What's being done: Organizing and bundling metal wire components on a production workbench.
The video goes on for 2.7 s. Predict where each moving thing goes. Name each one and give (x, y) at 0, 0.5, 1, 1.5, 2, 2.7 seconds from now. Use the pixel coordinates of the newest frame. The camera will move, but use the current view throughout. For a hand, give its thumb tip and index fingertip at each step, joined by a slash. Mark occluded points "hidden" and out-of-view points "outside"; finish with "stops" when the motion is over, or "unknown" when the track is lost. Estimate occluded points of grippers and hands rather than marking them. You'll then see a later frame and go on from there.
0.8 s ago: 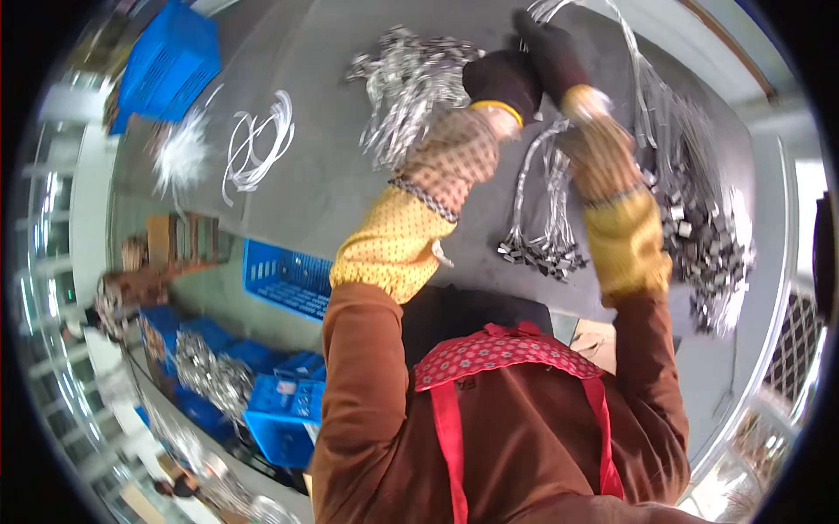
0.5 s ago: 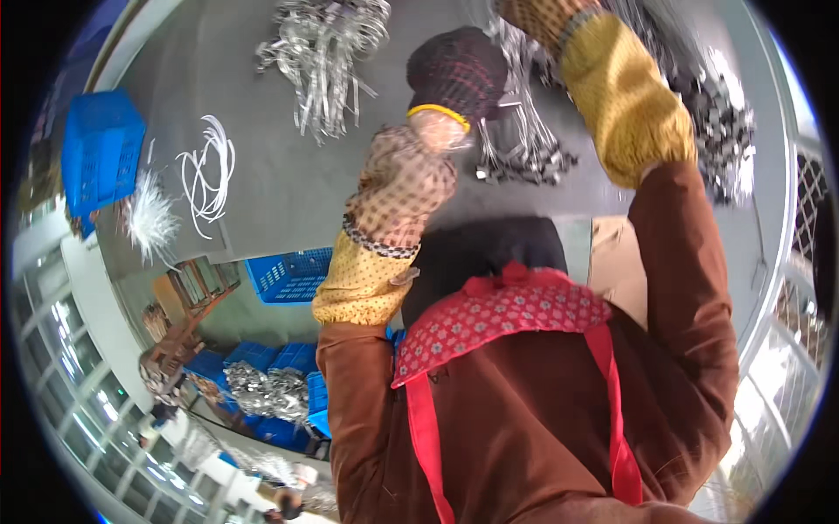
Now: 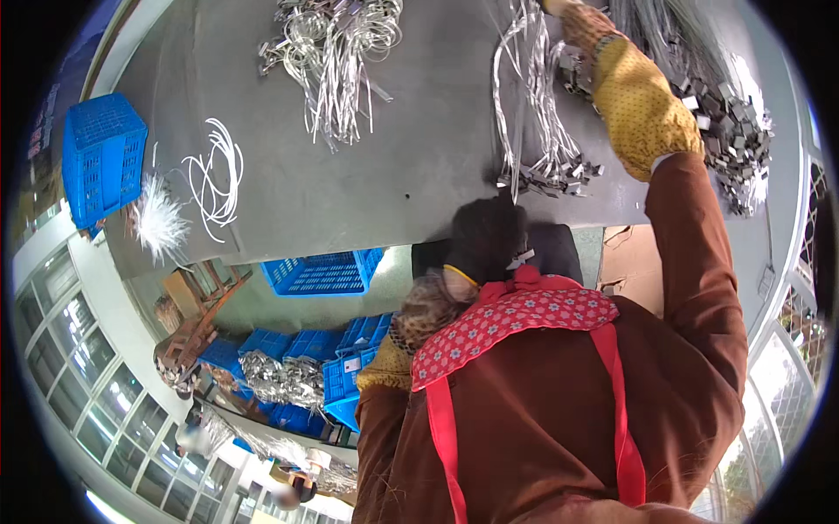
bundle of silver wires with metal tabs: (502, 105) (488, 103) (472, 123) hidden hidden hidden
bundle of silver wires with metal tabs: hidden hidden (287, 63) (279, 76) (244, 59) (330, 68)
left hand: (517, 222)/(510, 217) (492, 145)/(482, 148) (333, 83)/(317, 89) (287, 78)/(287, 74) (304, 79)/(295, 81) (342, 88)/(329, 58)
right hand: outside (471, 18)/(474, 5) (372, 61)/(376, 55) (309, 67)/(320, 49) (240, 54)/(244, 43) (318, 29)/(312, 26)

